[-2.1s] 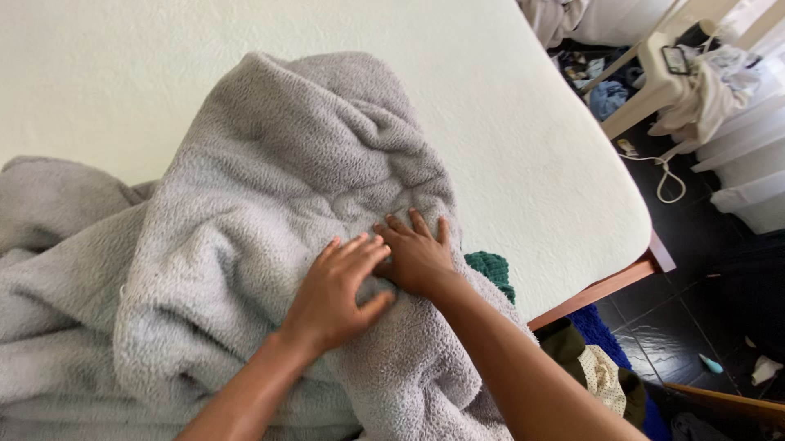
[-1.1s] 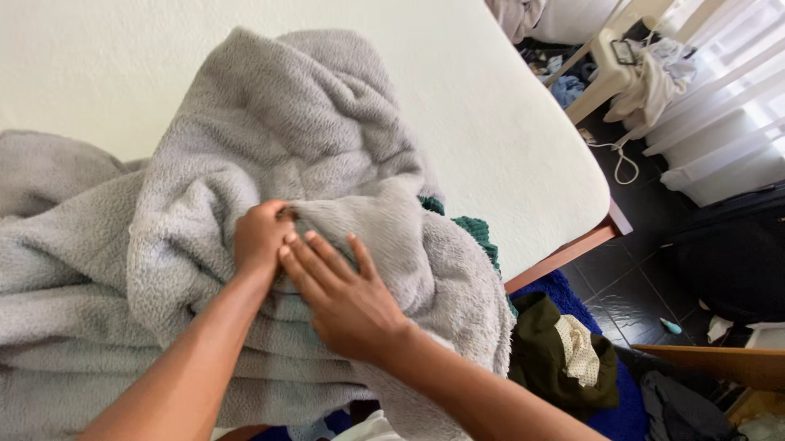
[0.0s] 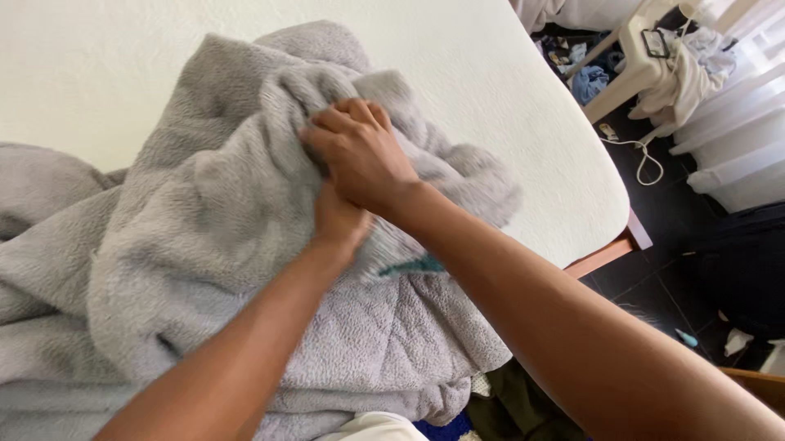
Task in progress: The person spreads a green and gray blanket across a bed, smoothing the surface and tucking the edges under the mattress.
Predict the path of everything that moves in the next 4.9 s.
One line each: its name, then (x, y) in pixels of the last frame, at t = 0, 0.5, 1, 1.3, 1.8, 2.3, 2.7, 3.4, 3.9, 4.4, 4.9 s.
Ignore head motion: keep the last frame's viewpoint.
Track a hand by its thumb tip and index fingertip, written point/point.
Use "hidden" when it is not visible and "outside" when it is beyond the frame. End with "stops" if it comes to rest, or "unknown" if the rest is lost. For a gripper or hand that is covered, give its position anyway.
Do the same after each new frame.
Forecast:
green and gray blanket: (264, 239) (288, 213) (302, 194) (315, 212) (253, 216) (187, 249) (150, 280) (102, 310) (112, 321) (67, 338) (14, 377)
left hand: (375, 192)/(368, 183) (322, 74)/(292, 81) outside/(362, 31) (419, 125)/(392, 94) (365, 187)/(334, 173) (279, 239)/(271, 238) (230, 255)/(232, 251) outside/(58, 284) outside outside outside
right hand: (324, 160)/(308, 142) (351, 173)/(336, 113) (357, 192)/(383, 137) (415, 215)/(462, 180) (356, 123)/(360, 134) (229, 98)/(239, 106) (194, 161)/(210, 159) (46, 337)/(79, 327) outside outside/(59, 379) outside

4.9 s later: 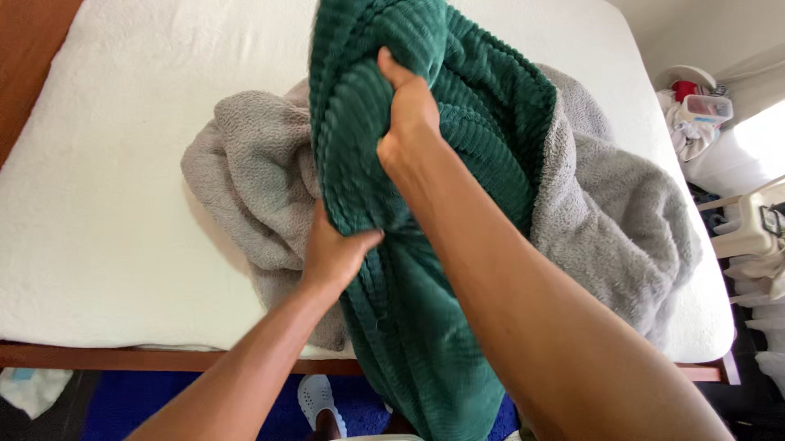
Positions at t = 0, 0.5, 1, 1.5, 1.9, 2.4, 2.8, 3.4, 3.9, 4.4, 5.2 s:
green and gray blanket: (417, 214) (421, 193) (430, 179) (400, 183) (347, 143) (308, 98) (287, 127) (330, 139) (326, 137) (344, 131) (357, 108)
left hand: (380, 231)/(353, 185) (311, 165)/(294, 142) (327, 122)/(273, 89) (269, 194)/(240, 167) (139, 58)/(121, 42) outside (261, 171)/(234, 101) (236, 132)/(240, 110) (237, 144)/(236, 107) (261, 72)/(268, 45) (334, 106)/(340, 57)
right hand: (383, 46)/(368, 64) (361, 285)/(426, 204) (327, 193)/(327, 196) (275, 115)/(253, 116) (237, 87)/(246, 91) (200, 92)/(232, 55) (266, 127)/(267, 80) (324, 172)/(289, 147) (360, 146)/(350, 131) (392, 122)/(385, 115) (389, 122)/(380, 99)

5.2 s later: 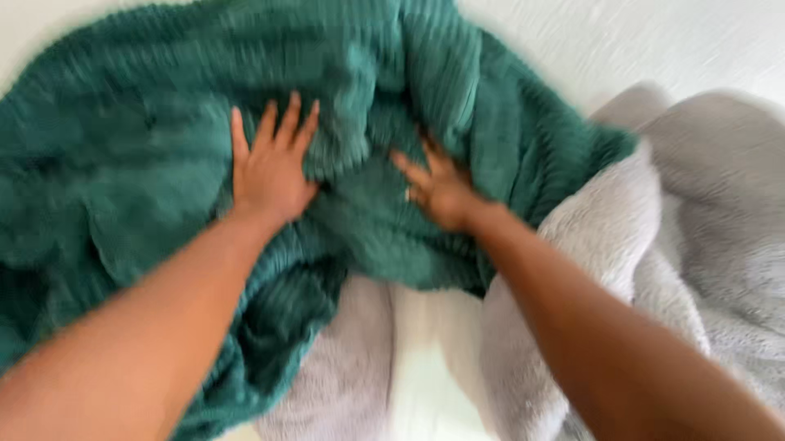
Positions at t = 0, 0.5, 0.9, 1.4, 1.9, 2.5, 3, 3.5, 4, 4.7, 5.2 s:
green and gray blanket: (356, 184) (353, 236) (330, 287) (322, 314) (268, 400) outside outside outside outside outside outside
left hand: (317, 186)/(315, 105) (287, 194)/(276, 117) (345, 415)/(319, 345) (276, 414)/(286, 400) outside outside outside outside outside outside outside
right hand: (408, 196)/(391, 155) (384, 204)/(362, 163) (393, 267)/(352, 222) (353, 344)/(359, 284) outside outside outside outside outside outside outside

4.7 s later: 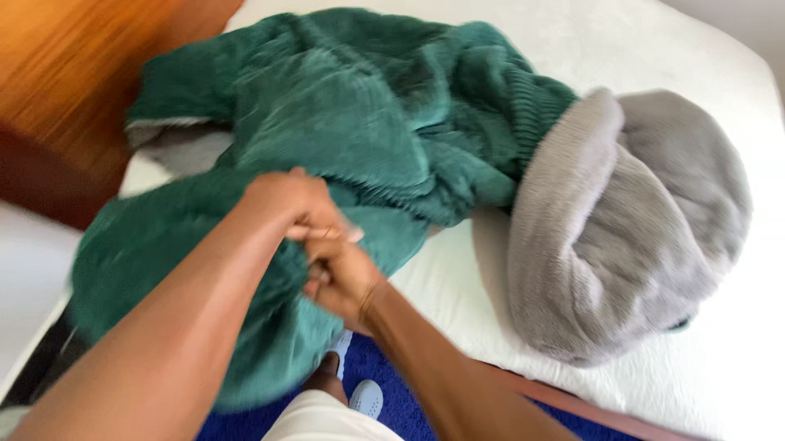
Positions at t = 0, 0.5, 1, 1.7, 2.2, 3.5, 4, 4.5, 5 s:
green and gray blanket: (411, 184) (419, 163) (416, 152) (483, 151) (576, 162) (686, 153) (617, 175) (626, 169) (625, 196)
left hand: (349, 226)/(310, 221) (247, 172)/(271, 153) (360, 138)/(357, 111) (542, 232)/(507, 210) (664, 188)/(654, 195) outside/(765, 160) (719, 239)/(711, 196) (691, 211)/(694, 198) (595, 243)/(558, 246)
right hand: (303, 254)/(303, 235) (388, 186)/(436, 209) (477, 135)/(502, 146) (518, 264)/(571, 224) (651, 236)/(652, 236) (707, 275)/(706, 236) outside/(780, 284) (678, 289)/(673, 261) (733, 306)/(716, 270)

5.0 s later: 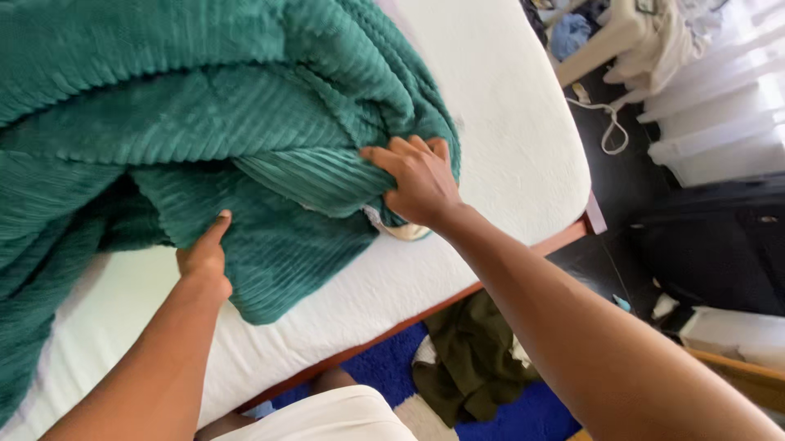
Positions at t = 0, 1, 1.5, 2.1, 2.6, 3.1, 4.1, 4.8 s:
green and gray blanket: (196, 129) (177, 204) (255, 258) (252, 251) (239, 287) (331, 192) (311, 256) (287, 281)
left hand: (230, 208)/(223, 218) (234, 249)/(237, 269) (363, 289)/(364, 289) (432, 323)/(441, 321) (463, 359)/(470, 342) (472, 252)/(472, 245) (232, 389)/(200, 350) (195, 354)/(86, 366)
right hand: (402, 191)/(364, 158) (406, 364)/(377, 346) (465, 416)/(427, 337) (446, 233)/(429, 191) (499, 199)/(501, 138) (428, 240)/(405, 209) (435, 220)/(416, 178) (404, 329)/(375, 273)

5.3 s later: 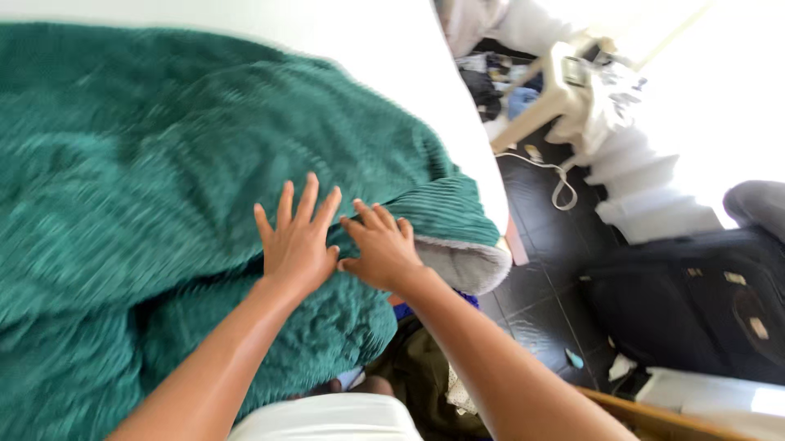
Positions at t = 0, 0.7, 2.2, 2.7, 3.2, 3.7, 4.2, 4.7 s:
green and gray blanket: (202, 208) (300, 219) (385, 143) (443, 180) (474, 179) (475, 190) (492, 152) (471, 114)
left hand: (334, 251)/(335, 192) (412, 238)/(395, 216) (483, 146)/(476, 156) (520, 184)/(502, 175) (502, 181)/(478, 209) (495, 205)/(491, 197) (528, 194)/(515, 183) (507, 133)/(494, 133)
right hand: (342, 269)/(342, 219) (455, 265)/(438, 246) (492, 153)/(476, 130) (533, 163)/(528, 160) (565, 164)/(565, 171) (569, 184)/(553, 183) (578, 168)/(533, 138) (544, 85)/(523, 75)

